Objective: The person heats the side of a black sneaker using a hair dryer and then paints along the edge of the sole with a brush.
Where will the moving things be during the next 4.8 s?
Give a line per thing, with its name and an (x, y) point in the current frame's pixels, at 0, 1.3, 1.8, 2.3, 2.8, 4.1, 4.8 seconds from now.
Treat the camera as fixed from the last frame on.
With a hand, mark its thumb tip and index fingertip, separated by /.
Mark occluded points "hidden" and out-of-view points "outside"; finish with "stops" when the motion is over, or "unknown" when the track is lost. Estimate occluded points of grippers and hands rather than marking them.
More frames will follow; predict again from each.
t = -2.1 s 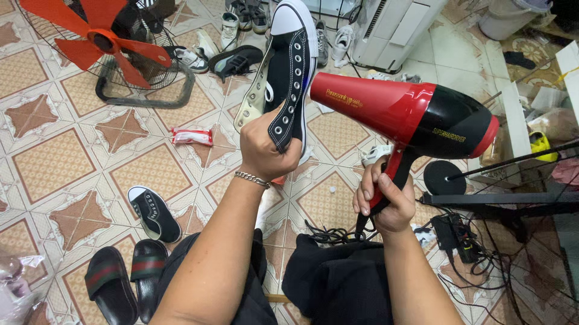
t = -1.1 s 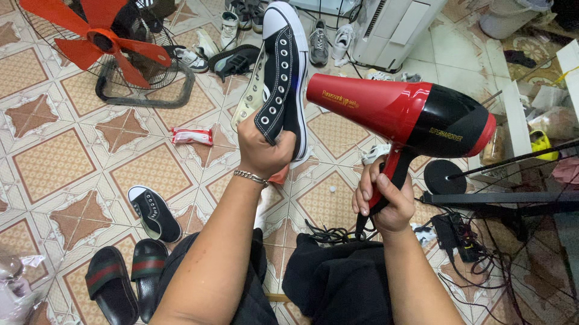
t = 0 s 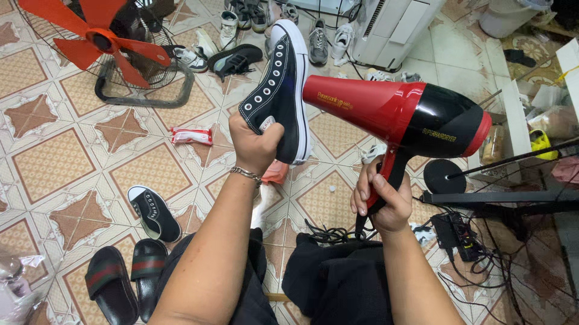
black high-top sneaker: (281, 90) (290, 95) stops

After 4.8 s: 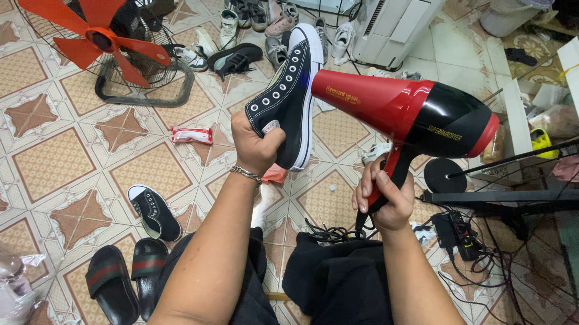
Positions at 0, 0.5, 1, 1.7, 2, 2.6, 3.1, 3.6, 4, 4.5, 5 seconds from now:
black high-top sneaker: (289, 95) (257, 88) (238, 80) (232, 70) (237, 70) (243, 70) (230, 68) (232, 68) (234, 68) (256, 70) (238, 70)
red and black hair dryer: (412, 113) (405, 115) (389, 118) (385, 119) (386, 119) (386, 119) (384, 119) (384, 120) (383, 120) (389, 119) (380, 121)
left hand: (278, 127)/(271, 135) (269, 103)/(272, 115) (259, 91)/(259, 95) (256, 87)/(257, 86) (262, 92)/(263, 92) (260, 90)/(261, 89) (252, 88)/(251, 84) (252, 84)/(254, 85) (253, 84)/(253, 86) (270, 91)/(272, 102) (260, 96)/(262, 100)
right hand: (379, 173)/(374, 178) (375, 175)/(371, 180) (365, 179)/(362, 186) (363, 181)/(361, 188) (364, 181)/(360, 187) (363, 181)/(360, 187) (363, 182)/(360, 187) (362, 183)/(359, 187) (362, 183)/(359, 186) (366, 182)/(361, 187) (360, 184)/(358, 189)

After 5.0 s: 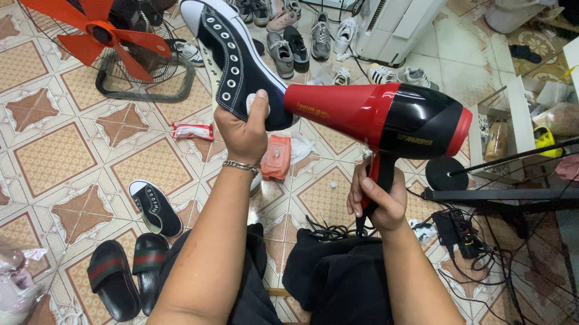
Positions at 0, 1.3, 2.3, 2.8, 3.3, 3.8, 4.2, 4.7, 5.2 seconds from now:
black high-top sneaker: (240, 65) (251, 93) (251, 93) (245, 91) (262, 99) (269, 96) (260, 84) (253, 85) (256, 86)
red and black hair dryer: (384, 117) (393, 113) (386, 114) (378, 114) (389, 113) (397, 112) (399, 113) (389, 115) (394, 114)
left hand: (262, 91)/(264, 96) (239, 110)/(236, 95) (225, 113)/(223, 93) (222, 109)/(220, 88) (249, 113)/(245, 88) (264, 114)/(255, 87) (288, 90)/(251, 70) (274, 90)/(240, 75) (279, 93)/(249, 76)

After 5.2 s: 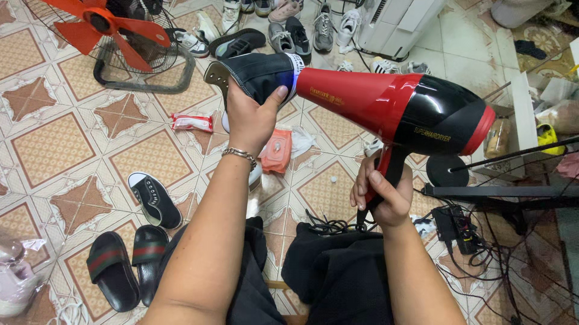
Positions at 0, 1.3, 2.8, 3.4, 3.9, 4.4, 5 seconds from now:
black high-top sneaker: (258, 79) (260, 80) (259, 85) (276, 95) (251, 80) (245, 61) (256, 60)
red and black hair dryer: (400, 109) (410, 108) (391, 111) (397, 110) (397, 109) (412, 107) (425, 106)
left hand: (282, 86)/(252, 67) (287, 88)/(246, 67) (253, 74)/(226, 58) (243, 64)/(265, 60) (284, 86)/(275, 71) (290, 109)/(287, 107) (304, 116)/(294, 82)
right hand: (370, 174)/(366, 178) (377, 171)/(371, 175) (366, 175)/(362, 179) (368, 173)/(364, 181) (367, 172)/(364, 180) (380, 169)/(374, 175) (424, 166)/(381, 172)

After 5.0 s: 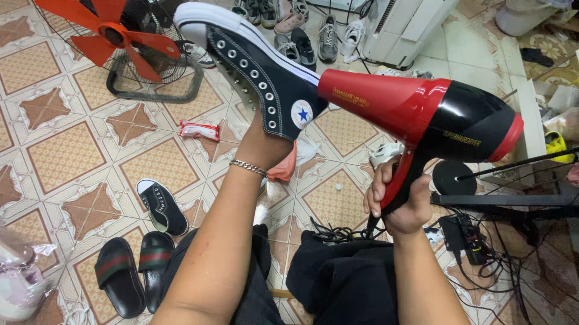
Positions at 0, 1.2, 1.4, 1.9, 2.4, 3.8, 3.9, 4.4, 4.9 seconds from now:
black high-top sneaker: (262, 70) (306, 84) (303, 83) (302, 81) (301, 81) (188, 152) (195, 170) (210, 182) (210, 182)
black high-top sneaker: (163, 207) (163, 207) (163, 207) (163, 207) (163, 207) (163, 207) (163, 207) (159, 205) (146, 166)
red and black hair dryer: (427, 115) (438, 113) (436, 113) (438, 115) (436, 112) (375, 104) (354, 96) (358, 92) (374, 105)
left hand: (308, 124)/(299, 92) (323, 137)/(332, 116) (323, 134)/(329, 111) (322, 136)/(331, 111) (328, 135)/(333, 110) (204, 177)/(204, 177) (205, 192)/(206, 192) (177, 219)/(157, 219) (127, 173)/(131, 168)
right hand: (428, 174)/(385, 179) (439, 173)/(393, 179) (438, 173)/(393, 179) (438, 171)/(392, 179) (440, 172)/(392, 180) (400, 174)/(384, 166) (403, 172)/(387, 165) (412, 163)/(399, 178) (385, 169)/(377, 170)

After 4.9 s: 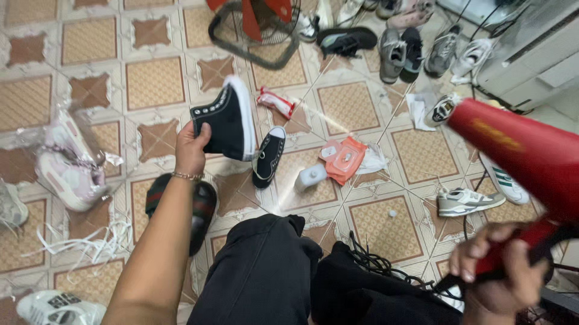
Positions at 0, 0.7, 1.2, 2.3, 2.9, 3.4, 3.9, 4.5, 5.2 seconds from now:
black high-top sneaker: (226, 122) (386, 125) (364, 124) (458, 201) (473, 216) (467, 215) (454, 214) (448, 214) (425, 202)
red and black hair dryer: (534, 162) (577, 212) outside outside outside outside (575, 203) (553, 201) (521, 206)
left hand: (209, 123)/(213, 119) (374, 95)/(377, 100) (330, 86)/(330, 92) (403, 162)/(400, 173) (469, 207)/(455, 178) (446, 214)/(464, 182) (446, 216)/(449, 184) (420, 203)/(456, 182) (398, 183)/(442, 176)
right hand: (514, 244)/(496, 238) (489, 261)/(470, 268) (519, 272)/(501, 276) (550, 240)/(538, 231) (485, 221)/(503, 206) (491, 224)/(490, 205) (482, 217)/(480, 203) (475, 217)/(472, 227) (481, 219)/(467, 218)

